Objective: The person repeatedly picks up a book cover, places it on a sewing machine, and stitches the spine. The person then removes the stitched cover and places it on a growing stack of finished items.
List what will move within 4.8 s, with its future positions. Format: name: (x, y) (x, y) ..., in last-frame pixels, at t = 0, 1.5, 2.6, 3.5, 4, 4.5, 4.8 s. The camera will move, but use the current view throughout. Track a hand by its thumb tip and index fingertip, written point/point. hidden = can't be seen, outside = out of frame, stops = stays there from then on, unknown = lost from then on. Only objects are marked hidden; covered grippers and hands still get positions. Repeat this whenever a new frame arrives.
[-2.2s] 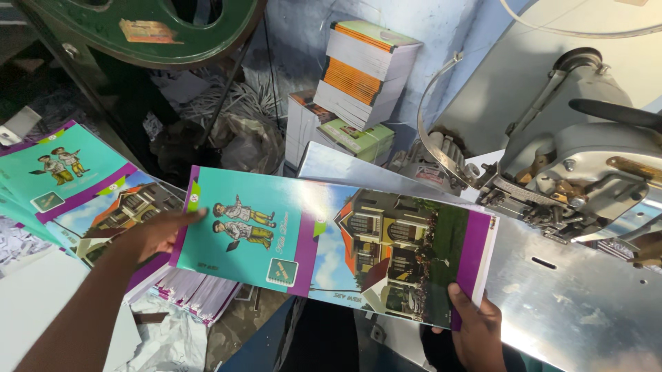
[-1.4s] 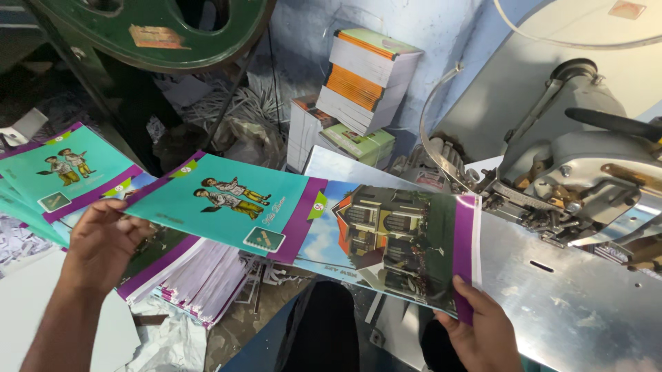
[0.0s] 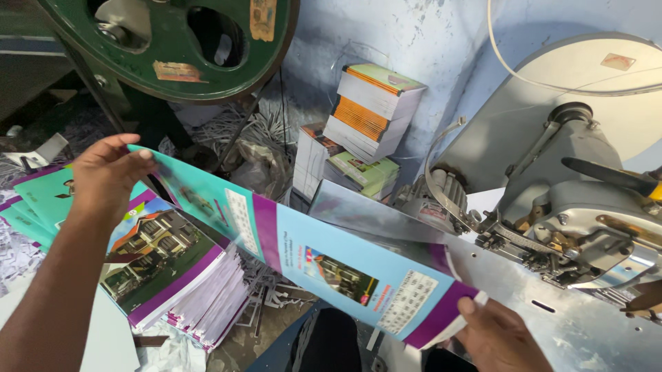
teal, blue and purple double-cover booklet: (295, 245) (270, 203) (307, 217) (365, 246) (389, 256) (400, 259) (407, 261)
left hand: (143, 153)/(136, 139) (107, 132)/(97, 122) (201, 129)/(195, 120) (275, 156)/(276, 151) (295, 163)/(295, 158) (307, 166)/(305, 161) (313, 168)/(312, 162)
right hand: (469, 300)/(445, 288) (411, 207)/(395, 195) (430, 239)/(422, 235) (496, 283)/(533, 299) (527, 298)/(582, 271) (544, 301)/(575, 272) (551, 302)/(582, 275)

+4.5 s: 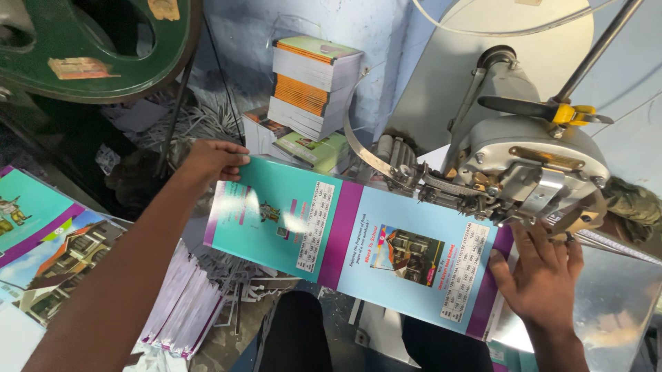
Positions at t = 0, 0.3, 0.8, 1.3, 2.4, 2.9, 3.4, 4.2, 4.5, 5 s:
teal, blue and purple double-cover booklet: (355, 241) (362, 242) (369, 242) (370, 244) (410, 255) (421, 259) (432, 259) (458, 270) (458, 270) (473, 275)
left hand: (247, 160)/(245, 154) (253, 161)/(253, 155) (258, 163)/(257, 156) (259, 164)/(258, 156) (297, 178)/(285, 161) (307, 181)/(296, 163) (317, 183)/(306, 165) (341, 189)/(329, 171) (342, 190)/(330, 171) (351, 195)/(321, 172)
right hand: (494, 257)/(519, 224) (500, 257)/(525, 226) (508, 257)/(532, 227) (512, 257)/(537, 227) (511, 249)/(535, 221) (526, 252)/(552, 232) (518, 245)/(547, 227) (516, 250)/(535, 222) (516, 251)/(534, 223) (501, 244)/(529, 218)

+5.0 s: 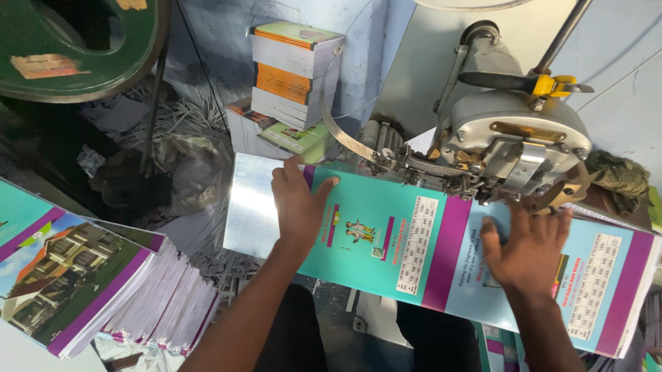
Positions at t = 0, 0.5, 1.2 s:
teal, blue and purple double-cover booklet: (460, 256) (496, 263) (503, 264)
left hand: (335, 182)/(303, 160) (355, 207)/(345, 183) (361, 211)/(353, 182)

